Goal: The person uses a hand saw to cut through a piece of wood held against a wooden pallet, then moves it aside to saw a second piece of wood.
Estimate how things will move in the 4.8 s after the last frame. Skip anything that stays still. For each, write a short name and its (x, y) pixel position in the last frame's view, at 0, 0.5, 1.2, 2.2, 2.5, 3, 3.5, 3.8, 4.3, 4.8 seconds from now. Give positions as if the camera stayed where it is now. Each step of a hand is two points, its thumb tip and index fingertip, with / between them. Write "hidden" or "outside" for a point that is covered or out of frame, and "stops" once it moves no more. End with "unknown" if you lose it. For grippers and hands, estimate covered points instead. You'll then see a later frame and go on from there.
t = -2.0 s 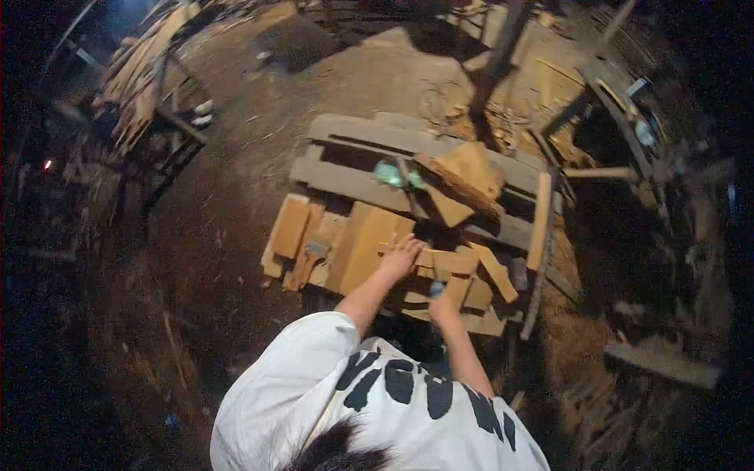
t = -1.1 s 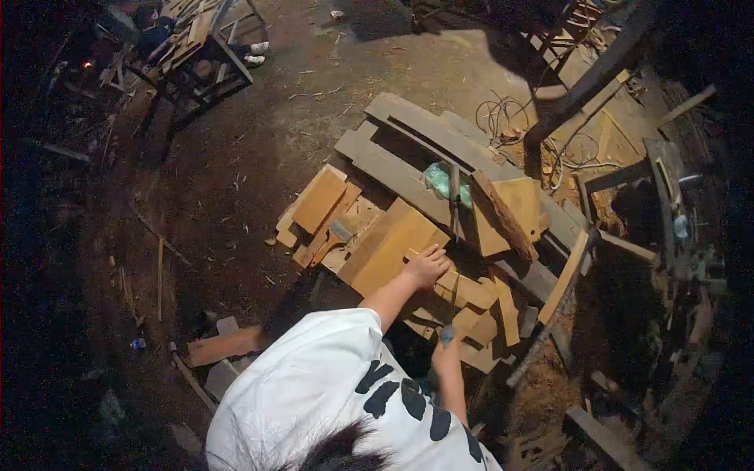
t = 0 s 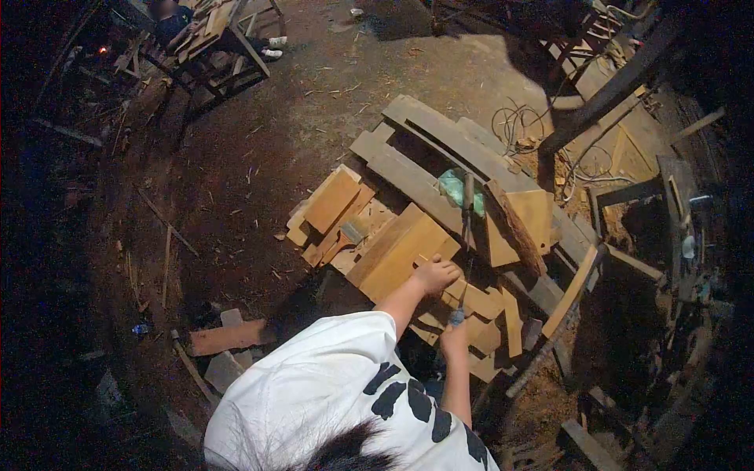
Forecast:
hand saw with blue handle: (458, 310) (454, 335) (457, 321) (453, 335) (455, 326) (453, 329) (453, 335) (458, 314) (455, 326) (452, 328)
right hand: (451, 322)/(457, 316) (446, 348)/(454, 339) (450, 332)/(453, 327) (446, 348)/(451, 343) (445, 341)/(449, 336) (445, 339)/(449, 335) (444, 348)/(450, 344) (448, 331)/(453, 327) (444, 339)/(449, 338) (442, 339)/(445, 335)

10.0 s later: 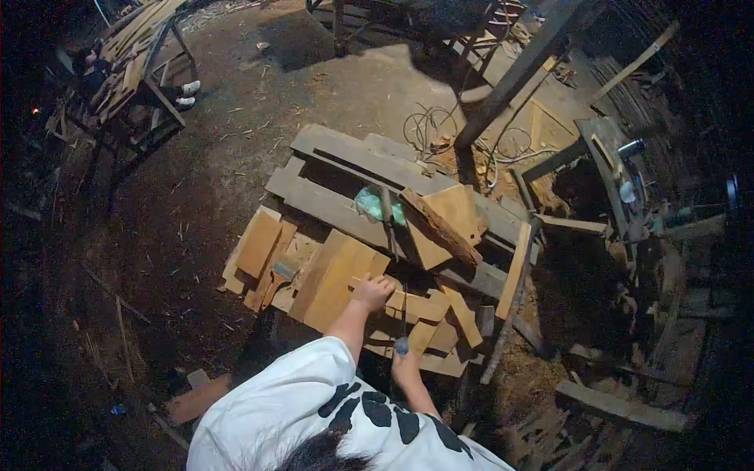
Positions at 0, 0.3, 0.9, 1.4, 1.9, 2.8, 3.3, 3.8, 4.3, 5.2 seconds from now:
right hand: (396, 350)/(399, 346) (397, 336)/(397, 335) (401, 365)/(407, 363) (400, 366)/(409, 356) (399, 357)/(403, 353) (395, 344)/(401, 340) (396, 339)/(402, 334) (398, 365)/(405, 364) (401, 354)/(405, 353) (407, 353)/(408, 351)

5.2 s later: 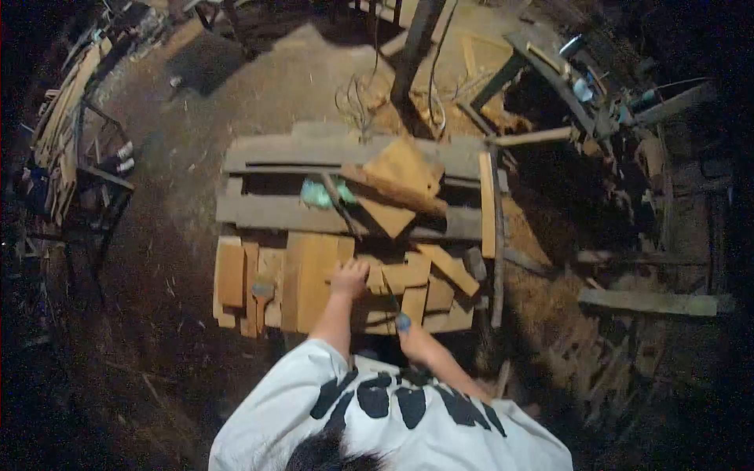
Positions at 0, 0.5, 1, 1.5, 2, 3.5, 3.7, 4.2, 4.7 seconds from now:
hand saw with blue handle: (401, 314) (399, 310) (399, 310) (397, 307) (394, 304) (389, 291) (394, 304) stops
right hand: (400, 328)/(402, 325) (397, 326)/(398, 324) (398, 325)/(401, 322) (395, 324)/(398, 320) (393, 321)/(395, 316) (389, 307)/(393, 308) (393, 320)/(395, 319) stops

